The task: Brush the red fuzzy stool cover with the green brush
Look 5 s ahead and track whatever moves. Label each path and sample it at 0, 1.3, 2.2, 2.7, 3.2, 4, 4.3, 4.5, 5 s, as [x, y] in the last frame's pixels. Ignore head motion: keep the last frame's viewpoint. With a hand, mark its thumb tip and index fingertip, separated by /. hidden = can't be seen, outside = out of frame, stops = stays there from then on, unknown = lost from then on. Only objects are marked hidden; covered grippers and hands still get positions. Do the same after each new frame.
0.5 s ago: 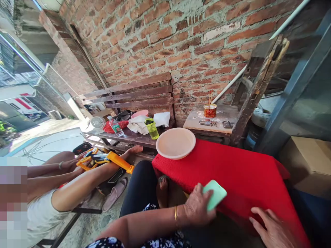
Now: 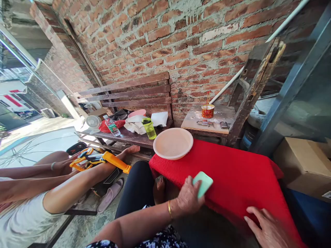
green scrub brush: [202, 184] [231, 211] [190, 165] [192, 164] [222, 208] [202, 217] [205, 227] [226, 210] [204, 184]
left hand: [203, 201]/[201, 184] [225, 223]/[223, 199] [195, 175]/[192, 165] [196, 173]/[193, 163] [220, 204]/[224, 213] [202, 212]/[198, 211] [204, 224]/[203, 210] [197, 183]/[198, 175] [191, 172]/[194, 166]

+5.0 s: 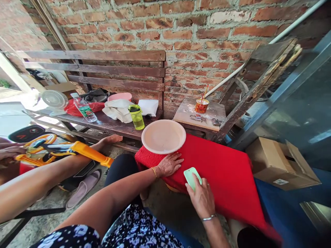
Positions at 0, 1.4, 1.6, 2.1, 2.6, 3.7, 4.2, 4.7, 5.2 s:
green scrub brush: [193, 178] [217, 180] [259, 195] [215, 174] [192, 172] [224, 174] [261, 186] [268, 193] [258, 191]
right hand: [190, 183]/[194, 174] [215, 187]/[216, 181] [245, 192]/[251, 192] [212, 182]/[213, 176] [193, 180]/[193, 171] [219, 179]/[223, 175] [249, 186]/[254, 186] [256, 191]/[261, 192] [248, 193]/[252, 190]

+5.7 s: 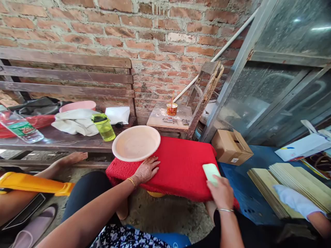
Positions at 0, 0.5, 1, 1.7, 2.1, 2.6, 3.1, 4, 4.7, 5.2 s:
green scrub brush: [212, 174] [215, 176] [168, 157] [186, 148] [202, 150] [224, 176] [232, 180] [214, 167] [204, 169] [204, 169]
right hand: [208, 182]/[211, 178] [212, 180]/[215, 178] [167, 162]/[168, 158] [184, 154]/[187, 151] [198, 154]/[201, 153] [222, 175]/[225, 177] [224, 179]/[229, 178] [210, 171]/[212, 168] [201, 176]/[202, 170] [201, 177]/[202, 170]

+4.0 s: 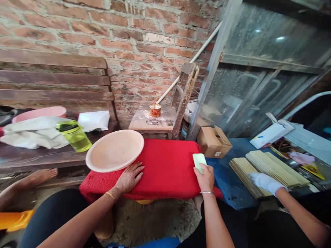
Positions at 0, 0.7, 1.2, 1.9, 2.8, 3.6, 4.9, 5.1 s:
green scrub brush: [200, 163] [190, 167] [191, 167] [186, 164] [154, 161] [216, 168] [180, 174] [163, 178]
left hand: [142, 173]/[144, 168] [140, 175]/[142, 168] [140, 175]/[142, 169] [142, 174]/[146, 168] [131, 183]/[139, 176] [132, 180]/[141, 177] [133, 178]/[138, 176] [130, 178]/[136, 173]
right hand: [196, 168]/[198, 165] [188, 174]/[189, 168] [188, 175]/[189, 169] [183, 169]/[185, 167] [152, 168]/[154, 165] [211, 168]/[215, 169] [178, 182]/[179, 177] [158, 189]/[160, 182]

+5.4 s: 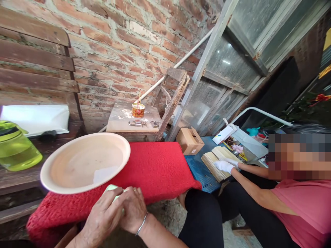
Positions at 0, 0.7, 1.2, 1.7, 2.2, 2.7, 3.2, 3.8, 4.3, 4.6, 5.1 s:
green scrub brush: [114, 192] [111, 193] [123, 199] [182, 176] [180, 181] [142, 191] [188, 179] [179, 177] [164, 175] [197, 174] [176, 168]
left hand: [116, 201]/[128, 193] [115, 199]/[125, 193] [118, 198]/[128, 192] [112, 195]/[123, 189] [110, 193]/[121, 187] [111, 193]/[122, 188] [114, 193]/[123, 189] [106, 188]/[117, 182] [107, 193]/[119, 185] [114, 192]/[124, 187] [121, 192]/[122, 181]
right hand: [115, 213]/[117, 198] [115, 207]/[116, 193] [113, 217]/[117, 200] [176, 182]/[180, 180] [176, 190]/[178, 187] [143, 201]/[143, 195] [185, 183]/[187, 182] [176, 185]/[178, 182] [162, 183]/[164, 179] [193, 176]/[194, 175] [175, 175]/[175, 172]

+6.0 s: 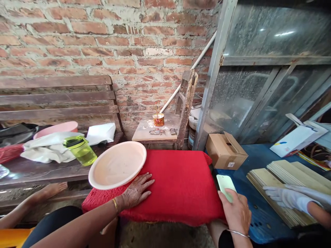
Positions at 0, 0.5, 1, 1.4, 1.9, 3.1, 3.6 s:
green scrub brush: [227, 187] [159, 151] [209, 153] [176, 159] [225, 170] [223, 177] [163, 165]
right hand: [220, 190]/[223, 188] [158, 158]/[159, 155] [205, 155]/[208, 156] [177, 165]/[178, 161] [222, 172]/[224, 172] [218, 181]/[220, 178] [163, 172]/[165, 168]

